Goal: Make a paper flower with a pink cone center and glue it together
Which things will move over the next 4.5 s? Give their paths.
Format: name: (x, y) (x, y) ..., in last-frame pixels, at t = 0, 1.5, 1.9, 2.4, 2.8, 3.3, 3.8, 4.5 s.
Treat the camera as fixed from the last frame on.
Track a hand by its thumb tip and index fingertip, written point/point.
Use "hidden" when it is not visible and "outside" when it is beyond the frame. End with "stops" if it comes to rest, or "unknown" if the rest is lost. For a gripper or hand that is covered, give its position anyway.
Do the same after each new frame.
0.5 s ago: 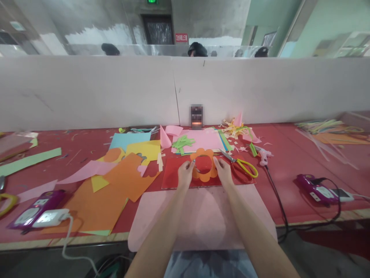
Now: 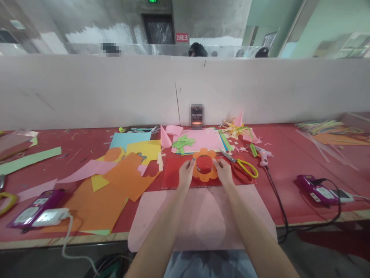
orange paper flower ring: (205, 165) (207, 164) (208, 162) (205, 156) stops
left hand: (195, 160)/(196, 168) (199, 165)/(200, 158) (197, 165)/(198, 157) (195, 162)/(193, 157) (197, 165)/(193, 154) (196, 163)/(194, 158) (197, 166)/(195, 160) (198, 165)/(196, 167)
right hand: (214, 159)/(216, 167) (220, 157)/(216, 162) (221, 157)/(219, 162) (217, 158)/(217, 161) (216, 159)/(218, 158) (216, 160)/(218, 159) (215, 161)/(217, 157) (216, 159)/(215, 156)

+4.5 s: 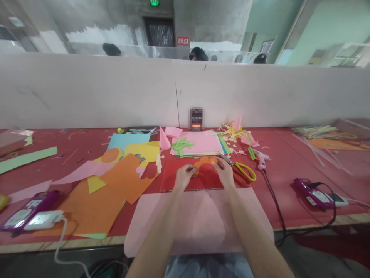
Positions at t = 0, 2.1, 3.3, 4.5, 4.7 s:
orange paper flower ring: (205, 161) (204, 139) (204, 142) stops
scissors with red and yellow handles: (238, 168) (206, 185) (206, 185) (206, 184) (214, 182)
left hand: (197, 168)/(195, 169) (195, 151)/(196, 151) (196, 154)/(197, 155) (195, 154)/(196, 155) (193, 152)/(194, 154)
right hand: (215, 162)/(215, 159) (200, 178)/(193, 188) (197, 178)/(197, 191) (199, 178)/(198, 191) unknown

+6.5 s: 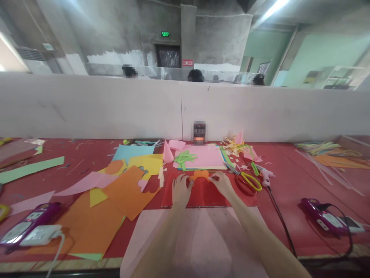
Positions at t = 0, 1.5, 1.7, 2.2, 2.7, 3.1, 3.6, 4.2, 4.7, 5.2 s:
orange paper flower ring: (201, 175) (207, 179) (207, 183) (208, 186) (208, 185) (206, 185) (209, 184) (215, 184) (224, 177) (230, 170)
pink paper cone: (168, 154) (168, 154) (168, 154) (168, 154) (168, 154) (168, 154) (168, 154) (172, 150) (202, 183) (205, 180)
left hand: (191, 181)/(190, 177) (196, 179)/(195, 181) (196, 177)/(196, 181) (200, 179)/(200, 183) (200, 180)/(200, 183) (197, 180)/(195, 186) (190, 170)/(191, 174) (171, 138)/(173, 137) (208, 172)/(211, 165) (208, 189)/(203, 170)
right hand: (210, 177)/(211, 179) (219, 179)/(219, 183) (218, 179)/(218, 184) (218, 177)/(219, 182) (216, 180)/(219, 186) (215, 180)/(222, 187) (217, 179)/(221, 186) (221, 176)/(222, 182) (233, 174)/(231, 172) (240, 163)/(236, 168)

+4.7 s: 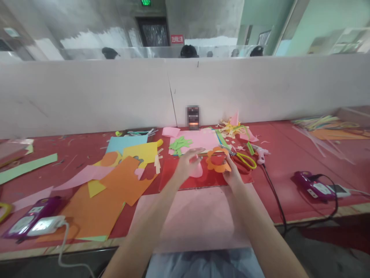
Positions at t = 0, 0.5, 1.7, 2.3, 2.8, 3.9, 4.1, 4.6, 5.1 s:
orange paper flower ring: (219, 160) (222, 152) (198, 174) (198, 175) (198, 176) (200, 174) (202, 173) (201, 173) (199, 171)
pink paper cone: (195, 167) (199, 164) (197, 165) (197, 165) (197, 165) (193, 160) (195, 161) (192, 160) (211, 159)
left hand: (200, 156)/(204, 149) (202, 172)/(197, 155) (185, 164)/(185, 156) (187, 167)/(191, 162) (184, 163)/(188, 157) (198, 167)/(186, 152) (199, 168)/(188, 153) (197, 167)/(186, 153) (202, 170)/(192, 154)
right hand: (227, 156)/(225, 155) (232, 144)/(228, 150) (210, 163)/(210, 161) (208, 166)/(206, 164) (210, 166)/(206, 164) (211, 162)/(208, 163) (212, 160)/(209, 163) (211, 162)/(211, 161) (221, 158)/(220, 163)

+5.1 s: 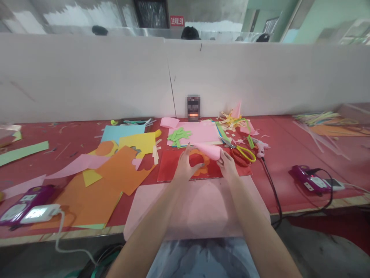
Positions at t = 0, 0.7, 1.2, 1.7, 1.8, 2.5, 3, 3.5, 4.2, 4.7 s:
orange paper flower ring: (197, 163) (196, 164) (162, 145) (155, 149) stops
scissors with red and yellow handles: (238, 151) (238, 151) (238, 151) (238, 151) (238, 151) (238, 151) (238, 151) (238, 151) (234, 152) (229, 154)
pink paper cone: (210, 151) (214, 148) (213, 149) (213, 149) (212, 148) (203, 146) (199, 145) (203, 144) (196, 143) (198, 145)
left hand: (201, 162)/(191, 146) (186, 160)/(185, 160) (157, 150)/(157, 150) unknown
right hand: (220, 150)/(219, 155) (223, 150)/(223, 154) (223, 150)/(224, 155) (223, 150)/(224, 153) (223, 150)/(224, 154) (212, 156)/(212, 156) (211, 156)/(209, 157) (212, 154)/(211, 154) (234, 158)/(234, 152) (224, 159)/(232, 152)

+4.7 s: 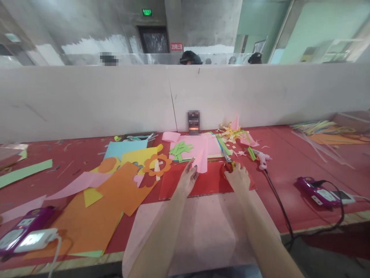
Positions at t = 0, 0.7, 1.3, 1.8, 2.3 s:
scissors with red and yellow handles: (232, 166) (228, 166) (224, 169) stops
pink paper cone: (201, 158) (201, 157) (209, 168) (205, 176) (213, 164)
left hand: (196, 167)/(192, 159) (194, 166)/(192, 163) (201, 168)/(202, 164) (200, 170)/(204, 166) (202, 169)/(204, 169)
right hand: (228, 171)/(235, 164) (222, 167)/(218, 163) (219, 165)/(215, 172) unknown

